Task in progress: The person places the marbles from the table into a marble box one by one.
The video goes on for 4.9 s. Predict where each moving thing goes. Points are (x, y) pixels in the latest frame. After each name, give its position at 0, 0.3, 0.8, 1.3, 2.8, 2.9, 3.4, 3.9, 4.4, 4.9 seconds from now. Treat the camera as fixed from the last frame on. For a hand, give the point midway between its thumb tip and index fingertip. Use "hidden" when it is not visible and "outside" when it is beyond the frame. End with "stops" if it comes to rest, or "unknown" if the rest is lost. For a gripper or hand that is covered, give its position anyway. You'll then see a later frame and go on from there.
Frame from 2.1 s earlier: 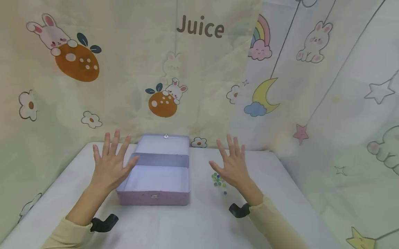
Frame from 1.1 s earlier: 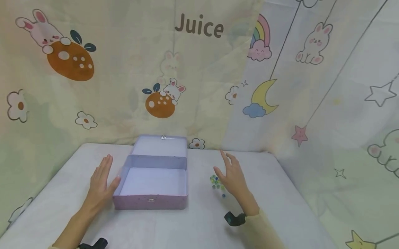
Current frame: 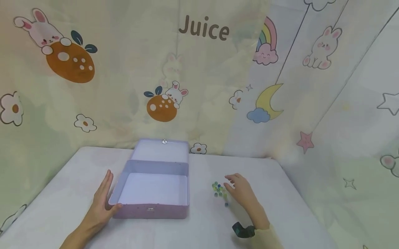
blue glass marble: (226, 205) (226, 205) (226, 205) hidden hidden hidden (210, 200) (209, 201) (207, 197) (202, 187)
right hand: (226, 183) (226, 197) (224, 203) (224, 206) (212, 205) (212, 204) (212, 204) (211, 203) (209, 200) (203, 191)

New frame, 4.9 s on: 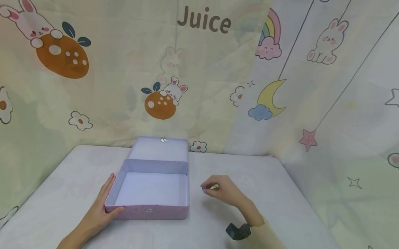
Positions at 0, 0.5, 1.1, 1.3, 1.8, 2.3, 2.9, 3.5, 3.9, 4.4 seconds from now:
blue glass marble: (203, 189) (187, 181) (171, 181) (164, 181) (166, 179) (165, 180) (166, 184) (150, 184) stops
right hand: (204, 191) (188, 182) (171, 180) (165, 180) (165, 180) (165, 181) (167, 184) (166, 173) (188, 167) (223, 171)

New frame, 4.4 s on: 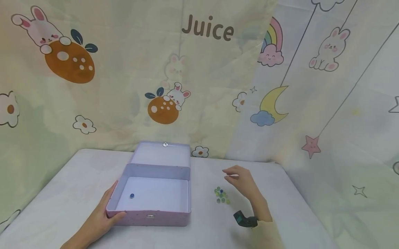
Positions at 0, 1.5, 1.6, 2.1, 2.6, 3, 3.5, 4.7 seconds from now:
yellow-green glass marble: (228, 202) hidden hidden hidden hidden hidden hidden (208, 192)
right hand: (225, 176) (229, 203) (229, 203) (229, 202) (228, 204) (228, 204) (228, 202) (207, 192)

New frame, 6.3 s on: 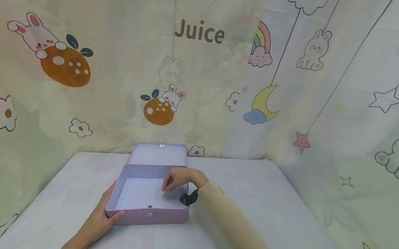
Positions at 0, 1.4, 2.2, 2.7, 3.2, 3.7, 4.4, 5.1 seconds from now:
yellow-green glass marble: (164, 192) (147, 196) (147, 196) hidden hidden hidden hidden hidden
right hand: (166, 193) (160, 177) (217, 184) (223, 192) (224, 193) (226, 192) (224, 188) (223, 185)

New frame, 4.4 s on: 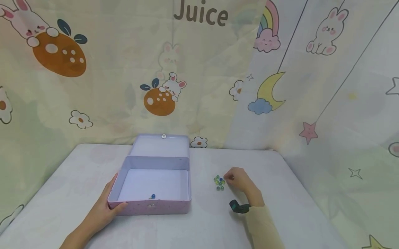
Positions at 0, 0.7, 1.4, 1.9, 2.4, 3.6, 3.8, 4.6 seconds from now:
clear grayish glass marble: (225, 178) (223, 174) (206, 169) (176, 168) (164, 177) (139, 182) stops
right hand: (227, 181) (226, 178) (208, 171) (178, 172) (168, 179) (162, 177) (166, 168) (220, 176)

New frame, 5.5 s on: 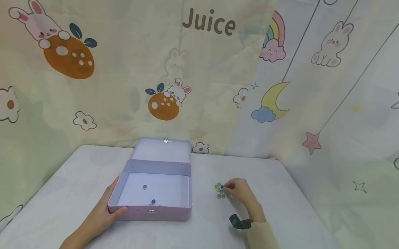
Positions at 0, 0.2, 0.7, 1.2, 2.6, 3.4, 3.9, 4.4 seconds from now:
pale clear glass marble: hidden hidden (225, 187) (225, 185) (192, 175) (167, 191) (166, 191) (162, 186)
right hand: (226, 191) (226, 191) (226, 190) (227, 188) (192, 178) (169, 193) (168, 191) (164, 187)

